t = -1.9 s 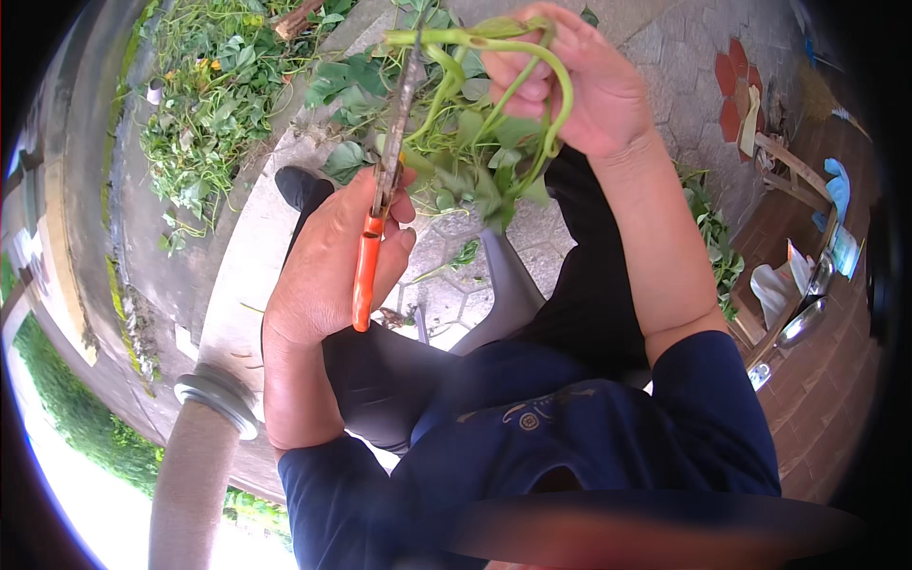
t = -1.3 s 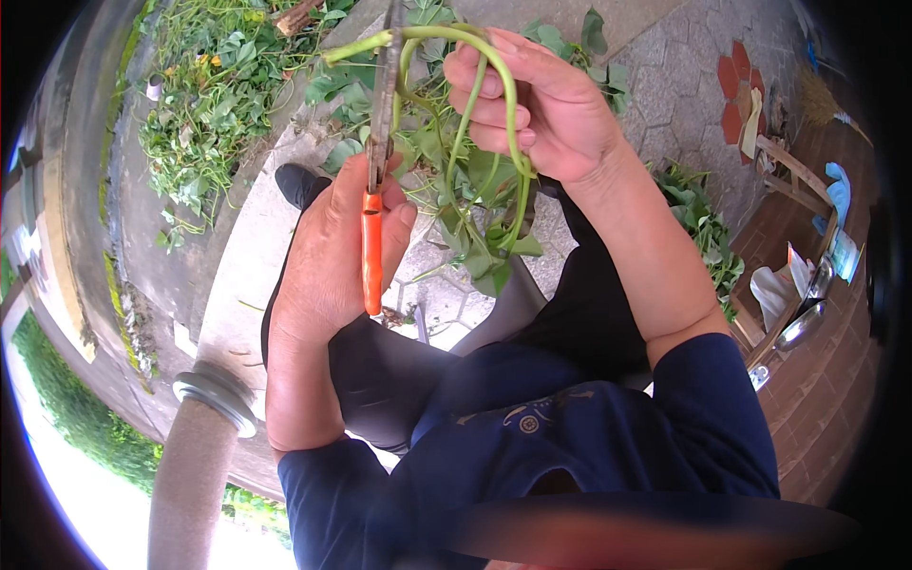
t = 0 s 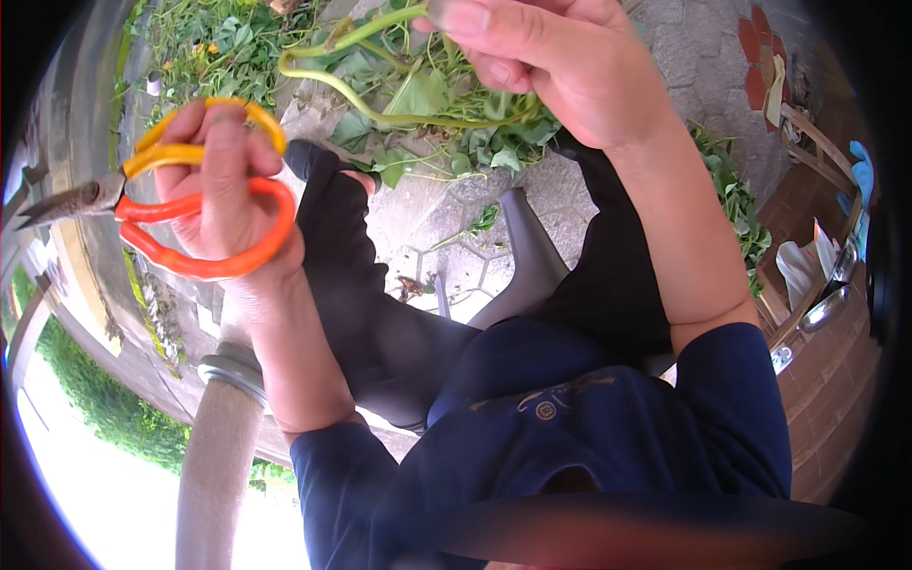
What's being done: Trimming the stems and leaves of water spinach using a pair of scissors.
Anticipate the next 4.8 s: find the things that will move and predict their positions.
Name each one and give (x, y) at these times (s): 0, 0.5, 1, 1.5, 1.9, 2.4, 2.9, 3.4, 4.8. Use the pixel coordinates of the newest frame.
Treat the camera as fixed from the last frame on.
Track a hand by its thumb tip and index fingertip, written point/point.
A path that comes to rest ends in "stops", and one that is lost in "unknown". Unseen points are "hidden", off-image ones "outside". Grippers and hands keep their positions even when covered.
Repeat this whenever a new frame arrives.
orange and yellow handled scissors: (135, 192) (186, 137) (209, 94) (174, 122) (173, 131) (212, 93) (381, 90) (359, 81) (201, 74)
leafy water spinach stem: (399, 93) (409, 110) (449, 117) (433, 124) (414, 125) (459, 110) (496, 145) (532, 97) (530, 151)
left hand: (224, 130)/(207, 105) (341, 94)/(273, 62) (351, 83)/(309, 54) (256, 99)/(275, 51) (310, 118)/(286, 62) (285, 68)/(316, 36) (444, 182)/(448, 133) (440, 177)/(425, 111) (375, 44)/(331, 7)
right hand: (458, 7)/(427, 14) (418, 52)/(405, 63) (466, 45)/(445, 64) (526, 102)/(494, 67) (500, 119)/(473, 82) outside outside outside outside/(506, 36)

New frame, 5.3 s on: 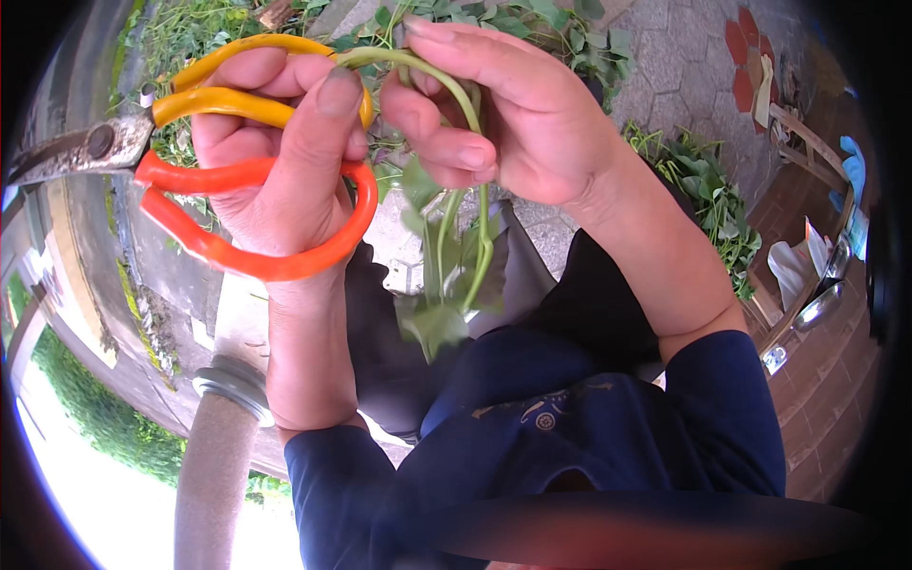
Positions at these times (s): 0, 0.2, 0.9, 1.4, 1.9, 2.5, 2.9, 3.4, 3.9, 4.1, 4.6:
orange and yellow handled scissors: (162, 140) (166, 129) (225, 115) (285, 138) (353, 183) (282, 123) (253, 132) (238, 163) (236, 153) (239, 148) (264, 102)
leafy water spinach stem: (470, 199) (495, 211) (554, 104) (760, 296) (708, 247) hidden hidden hidden hidden hidden hidden
curly water spinach stem with large leaves: hidden hidden hidden hidden hidden hidden hidden (448, 119) (429, 158) (420, 127) (488, 97)
left hand: (341, 96)/(273, 46) (313, 95)/(271, 46) (287, 97)/(279, 81) (329, 134)/(321, 131) (392, 192)/(373, 175) (328, 110)/(327, 109) (266, 100)/(284, 94) (243, 131)/(263, 122) (235, 125)/(258, 111) (241, 111)/(264, 98) (308, 85)/(324, 83)
right hand: (429, 25)/(420, 103) (452, 5)/(458, 79) outside (790, 254)/(794, 251) (703, 271)/(702, 267) (732, 204)/(730, 196) (510, 103)/(509, 91) (443, 152)/(447, 132) (447, 168)/(457, 143) (447, 109)/(457, 101) (489, 4)/(456, 26)

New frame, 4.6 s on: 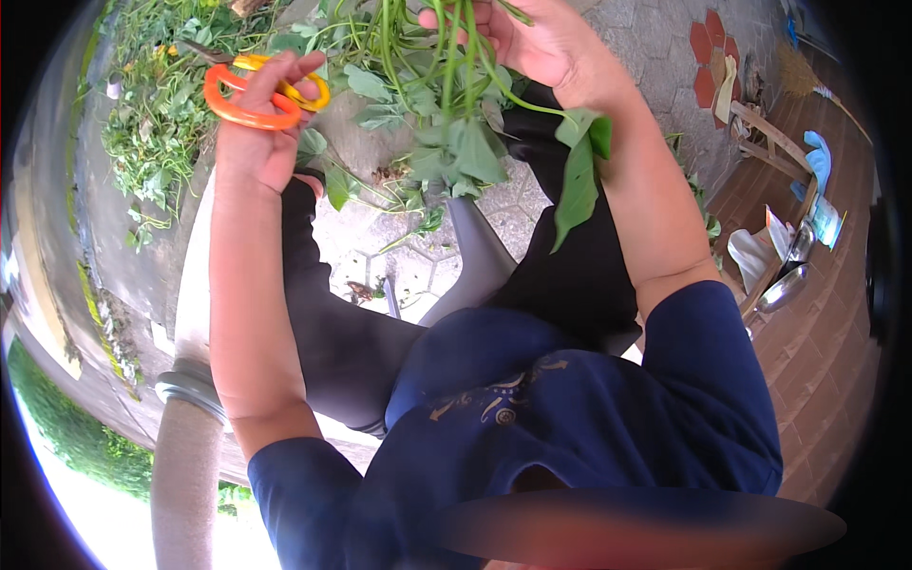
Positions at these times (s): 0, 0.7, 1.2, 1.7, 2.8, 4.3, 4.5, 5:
orange and yellow handled scissors: (239, 71) (319, 57) (323, 73) (117, 124) (152, 71) (198, 70) (154, 117) (215, 73)
curly water spinach stem with large leaves: (463, 71) (466, 18) outside outside (317, 21) (391, 25) (438, 48) (452, 42)
left hand: (286, 56)/(300, 56) (382, 74)/(371, 75) (371, 98)/(369, 104) (167, 73)/(191, 61) (183, 78)/(224, 16) (242, 81)/(250, 57) (158, 89)/(168, 80) (289, 88)/(287, 61)
right hand: outside/(438, 4) (489, 10)/(477, 17) outside (566, 12)/(466, 20) (415, 37)/(382, 11) outside outside outside/(379, 34)

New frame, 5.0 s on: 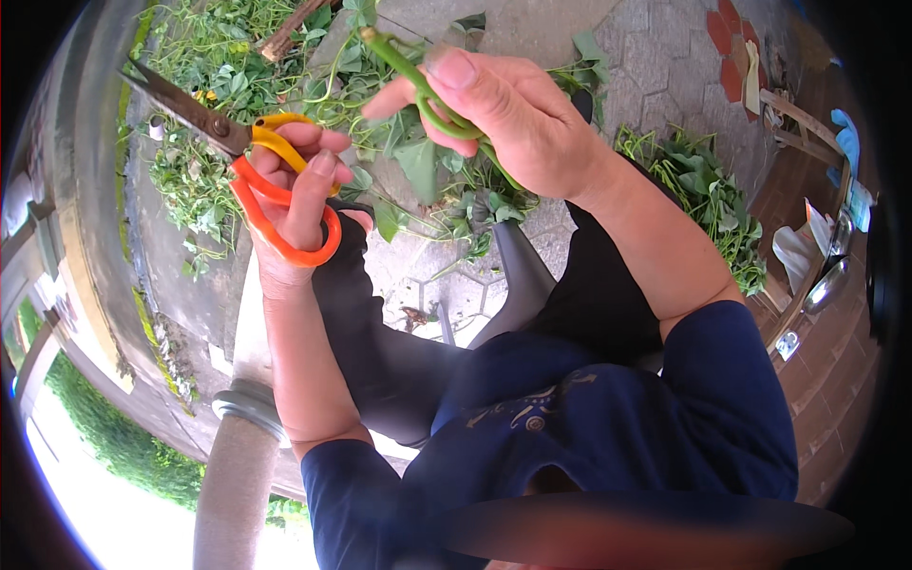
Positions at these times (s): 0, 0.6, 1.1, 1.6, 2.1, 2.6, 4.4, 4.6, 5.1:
orange and yellow handled scissors: (251, 148) (196, 159) (188, 159) (346, 185) (361, 187) (267, 156) (354, 291) (316, 427) (644, 495)
curly water spinach stem with large leaves: (442, 117) (395, 177) (396, 170) (442, 109) (448, 128) (413, 95) (693, 254) (738, 300) (744, 374)
left hand: (318, 156)/(313, 130) (272, 147)/(278, 103) (268, 125)/(274, 105) (381, 214)/(366, 171) (381, 201)/(372, 178) (320, 155)/(332, 161) (410, 259)/(407, 232) (368, 359)/(371, 327) (694, 410)/(713, 410)
right hand: (447, 61)/(382, 112) (368, 144)/(392, 187) (393, 194)/(425, 198) (446, 74)/(454, 98) (434, 103)/(445, 116) (385, 87)/(420, 101) (850, 193)/(832, 174) (864, 261)/(852, 241) (837, 317)/(823, 295)

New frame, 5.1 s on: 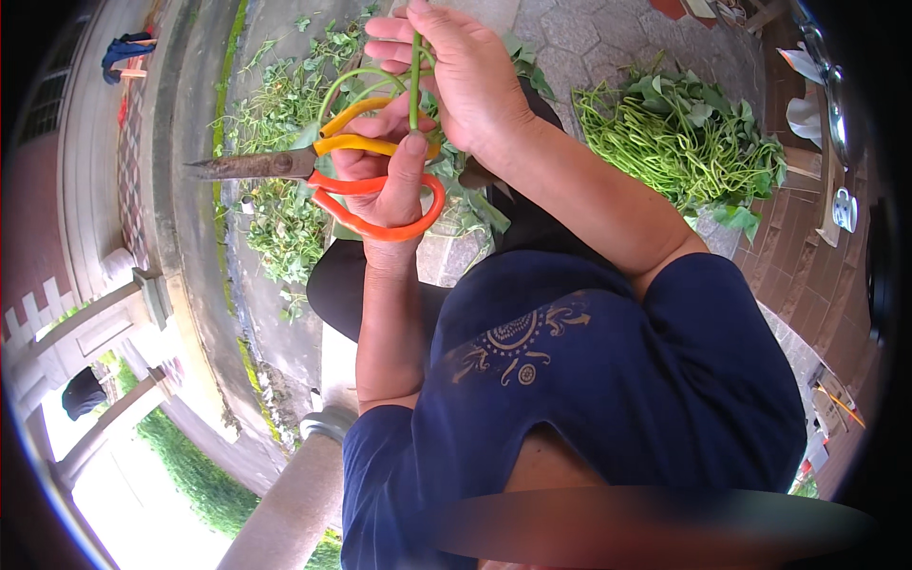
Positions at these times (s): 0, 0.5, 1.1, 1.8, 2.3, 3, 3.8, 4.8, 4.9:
orange and yellow handled scissors: (322, 162) (298, 186) (239, 142) (295, 217) (352, 212) (354, 222) (314, 228) (278, 208) (276, 205)
curly water spinach stem with large leaves: (413, 93) (392, 132) (435, 191) (577, 109) (782, 171) (739, 152) hidden hidden hidden
left hand: (415, 141)/(377, 117) (372, 147)/(351, 129) (291, 112)/(318, 89) (308, 199)/(325, 186) (355, 194)/(372, 194) (368, 201)/(381, 200) (329, 205)/(341, 204) (277, 189)/(284, 187) (277, 187)/(284, 185)
right hand: (423, 2)/(395, 19) (357, 113)/(358, 81) (366, 134)/(352, 117) outside (754, 141)/(756, 119) (733, 177)/(732, 159) (649, 79)/(648, 72) (404, 166)/(406, 159) (394, 166)/(400, 161)

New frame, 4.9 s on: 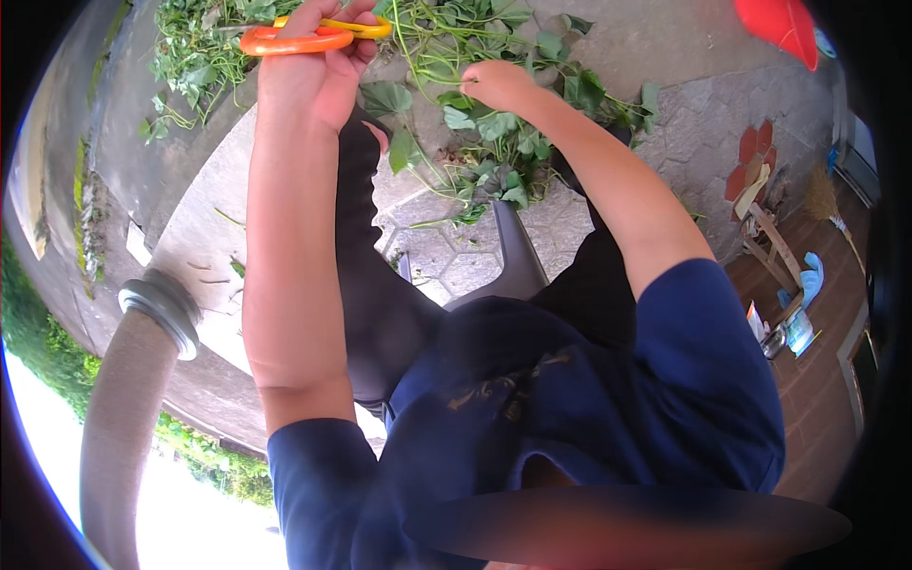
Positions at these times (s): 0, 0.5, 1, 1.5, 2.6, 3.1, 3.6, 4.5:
orange and yellow handled scissors: (291, 31) outside outside outside (564, 24) (561, 27) (545, 30) (515, 9)
looped water spinach stem: (453, 77) (517, 95) (643, 109) (655, 118) (623, 132) (640, 166) (621, 164) (599, 148)
left hand: outside/(338, 4) outside (626, 38)/(631, 1) (570, 9)/outside (626, 112)/(611, 47) (617, 119)/(599, 43) (602, 121)/(594, 54) (577, 98)/(567, 43)
right hand: (467, 88)/(470, 82) (596, 150)/(582, 134) (686, 123)/(681, 79) (673, 141)/(725, 105) (692, 78)/(675, 61) (686, 117)/(713, 79) (662, 81)/(677, 87) (679, 27)/(670, 22)

